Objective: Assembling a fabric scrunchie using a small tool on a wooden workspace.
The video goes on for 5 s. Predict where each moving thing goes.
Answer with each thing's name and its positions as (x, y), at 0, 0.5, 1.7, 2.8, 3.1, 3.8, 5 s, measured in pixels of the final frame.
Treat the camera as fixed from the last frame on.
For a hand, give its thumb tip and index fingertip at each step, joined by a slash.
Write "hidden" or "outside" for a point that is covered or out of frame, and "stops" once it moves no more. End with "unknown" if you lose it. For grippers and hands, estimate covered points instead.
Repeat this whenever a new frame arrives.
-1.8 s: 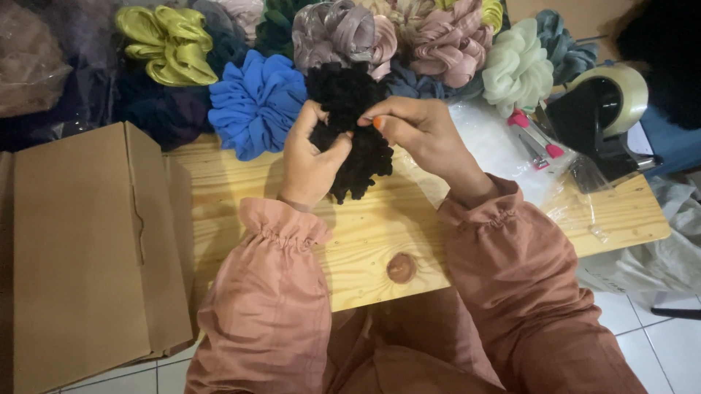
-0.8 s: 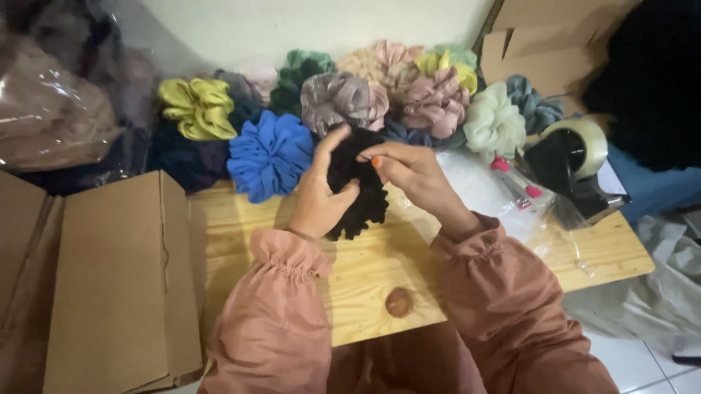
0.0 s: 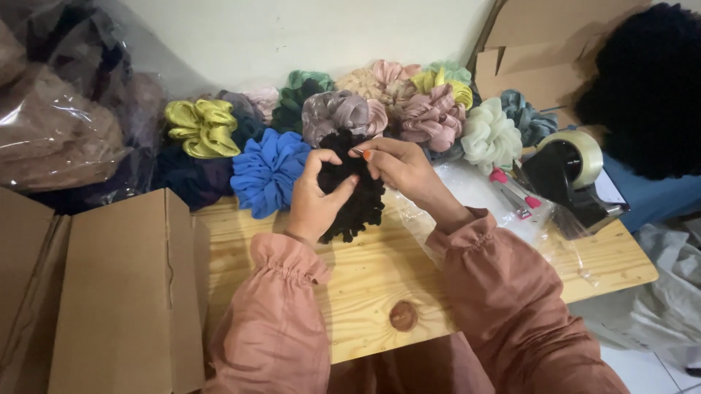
small thin metal tool: (359, 152) (354, 165) (364, 168) (365, 166) (368, 160) (365, 167) (361, 171)
left hand: (355, 173)/(336, 156) (342, 171)/(328, 170) (335, 176)/(334, 167) (344, 185)/(330, 163) (351, 191)/(352, 159) (351, 175)/(342, 182) (343, 176)/(322, 152)
right hand: (367, 153)/(355, 152) (361, 166)/(350, 161) (373, 168)/(358, 162) (372, 166)/(361, 163) (376, 163)/(366, 158) (371, 168)/(359, 164) (369, 170)/(356, 168)

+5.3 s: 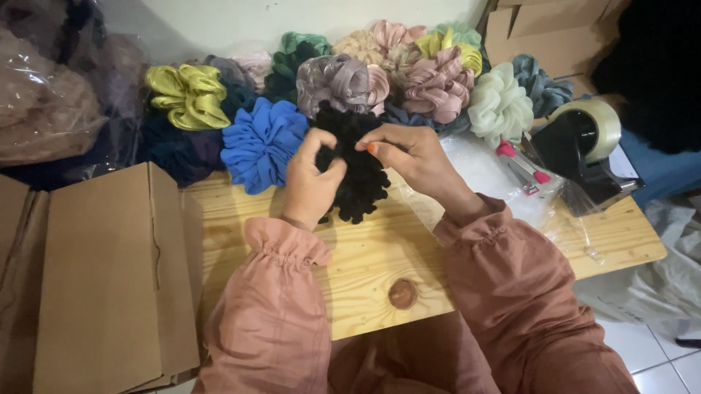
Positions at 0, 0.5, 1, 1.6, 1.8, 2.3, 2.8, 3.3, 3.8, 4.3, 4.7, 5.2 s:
black ruffled scrunchie: (352, 162) (356, 162) (358, 164) (359, 165) (363, 163) (365, 170) (362, 166) (360, 162) (356, 160) (352, 158) stops
small thin metal tool: (365, 144) (365, 138) (369, 135) (368, 139) (374, 134) (370, 140) (377, 131) (368, 138) (368, 137) (364, 143) stops
left hand: (340, 161)/(336, 146) (351, 166)/(346, 156) (346, 157)/(330, 128) (343, 165)/(351, 150) (349, 168)/(361, 162) (361, 162)/(340, 169) (339, 164)/(337, 133) (348, 155)/(336, 148) (342, 152)/(329, 147) (331, 155)/(319, 136) (316, 151)/(313, 137) (341, 148)/(322, 129)
right hand: (368, 142)/(356, 141) (372, 138)/(359, 134) (377, 135)/(363, 126) (376, 140)/(362, 141) (379, 135)/(366, 131) (378, 139)/(365, 137) (385, 130)/(373, 127) (376, 139)/(364, 135) (376, 136)/(365, 132) (370, 143)/(358, 139) (369, 145)/(356, 142) (370, 144)/(357, 145)

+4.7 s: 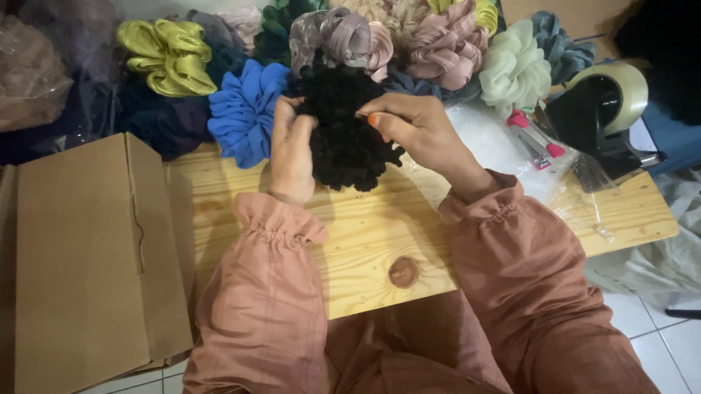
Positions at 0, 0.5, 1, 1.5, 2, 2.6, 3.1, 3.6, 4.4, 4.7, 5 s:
black ruffled scrunchie: (346, 125) (347, 130) (348, 127) (347, 130) (350, 131) (349, 131) (347, 132) (349, 136) (357, 135) stops
small thin metal tool: (365, 116) (365, 116) (373, 106) (365, 116) (374, 103) (366, 119) (364, 117) (370, 110) (376, 104) (371, 111) (372, 111)
left hand: (312, 121)/(310, 105) (340, 118)/(319, 96) (329, 128)/(322, 97) (334, 122)/(324, 99) (338, 138)/(325, 105) (331, 134)/(315, 103) (340, 128)/(321, 104) (332, 123)/(316, 100) (336, 127)/(342, 116) (348, 120)/(330, 126) (358, 129)/(338, 130)
right hand: (371, 115)/(357, 110) (373, 113)/(358, 114) (381, 109)/(366, 102) (372, 116)/(358, 107) (383, 105)/(370, 98) (373, 115)/(358, 112) (374, 117)/(359, 108) (377, 110)/(362, 106) (385, 106)/(369, 104) (378, 109)/(365, 108) (377, 109)/(365, 104)

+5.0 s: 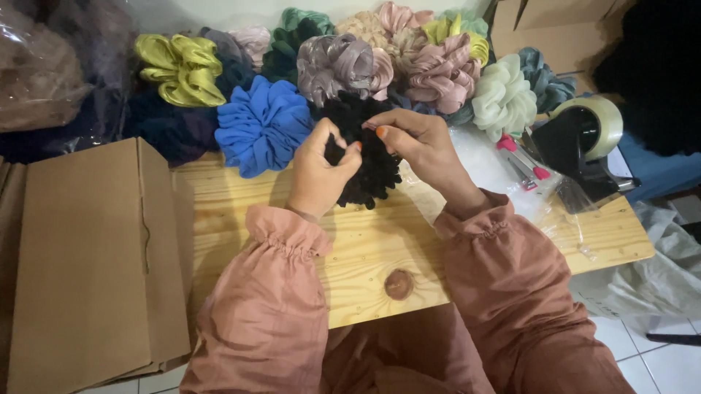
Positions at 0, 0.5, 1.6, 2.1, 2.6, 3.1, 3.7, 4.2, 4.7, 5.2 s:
black ruffled scrunchie: (360, 149) (362, 148) (357, 142) (351, 138) (350, 139) (348, 140) (350, 140) (351, 143) (356, 144) (361, 146)
small thin metal tool: (373, 128) (378, 121) (377, 124) (371, 134) (367, 141) (370, 134) (366, 136) (368, 135) (381, 125) (383, 117)
left hand: (360, 145)/(341, 145) (362, 151)/(347, 149) (348, 148)/(335, 145) (325, 136)/(322, 129) (334, 131)/(319, 130) (336, 136)/(312, 131) (341, 137)/(329, 116) (351, 138)/(328, 123) (351, 155)/(339, 133) (351, 160)/(366, 120)
right hand: (379, 127)/(368, 122) (387, 122)/(373, 122) (387, 124)/(370, 122) (377, 132)/(364, 132) (376, 140)/(359, 127) (378, 133)/(362, 130) (375, 137)/(359, 131) (376, 134)/(363, 131) (387, 125)/(373, 122) (390, 117)/(376, 116)

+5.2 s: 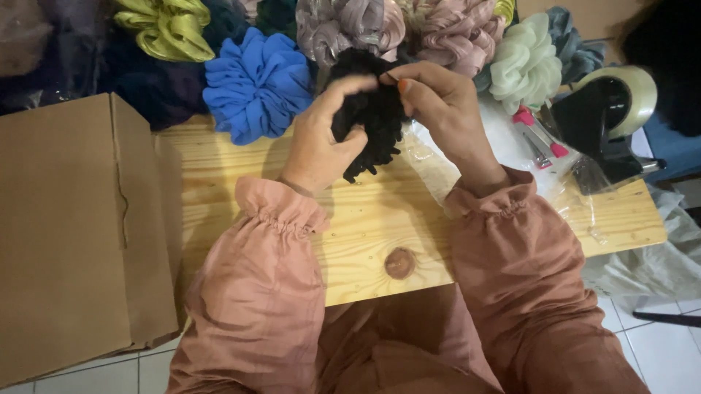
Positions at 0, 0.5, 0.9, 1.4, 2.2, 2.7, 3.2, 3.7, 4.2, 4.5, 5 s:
black ruffled scrunchie: (367, 113) (369, 114) (369, 116) (374, 119) (368, 128) (359, 110) (358, 112) (364, 115) (360, 109) stops
small thin metal tool: (393, 79) (388, 93) (384, 96) (395, 83) (383, 97) (388, 90) (380, 101) (394, 86) (388, 94) (380, 99) (383, 99)
left hand: (355, 128)/(374, 82) (365, 111)/(342, 119) (356, 121)/(341, 119) (362, 132)/(356, 91) (371, 115)/(342, 84) (358, 103)/(352, 101) (369, 117)/(351, 109) (365, 127)/(356, 116) (336, 113)/(332, 94) (335, 115)/(339, 93) (366, 109)/(328, 94)
right hand: (402, 79)/(386, 78) (395, 92)/(381, 95) (393, 94)/(378, 95) (405, 82)/(388, 82) (392, 95)/(375, 93) (396, 92)/(379, 94) (385, 102)/(372, 94) (401, 87)/(386, 85) (396, 90)/(382, 85) (388, 99)/(375, 95) (391, 101)/(373, 98)

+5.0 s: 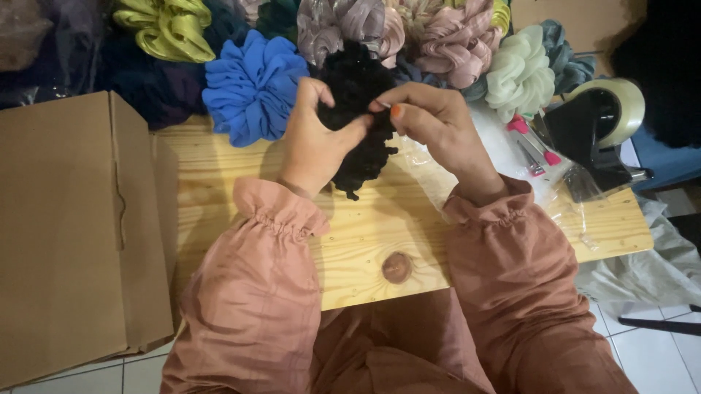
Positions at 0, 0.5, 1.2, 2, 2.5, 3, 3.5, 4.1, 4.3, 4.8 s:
small thin metal tool: (384, 105) (377, 113) (381, 103) (382, 111) (374, 137) (382, 112) (386, 100) (380, 109) stops
left hand: (367, 114)/(329, 98) (337, 110)/(325, 92) (384, 132)/(336, 95) (331, 98)/(320, 90) (324, 92)/(310, 89) (321, 91)/(312, 87) (328, 103)/(320, 90) (343, 106)/(335, 95) (330, 109)/(333, 96) (334, 113)/(333, 89)
right hand: (393, 107)/(375, 103) (384, 116)/(372, 106) (391, 106)/(375, 102) (389, 111)/(373, 115) (380, 138)/(367, 136) (390, 112)/(372, 115) (395, 100)/(378, 101) (388, 108)/(374, 114) stops

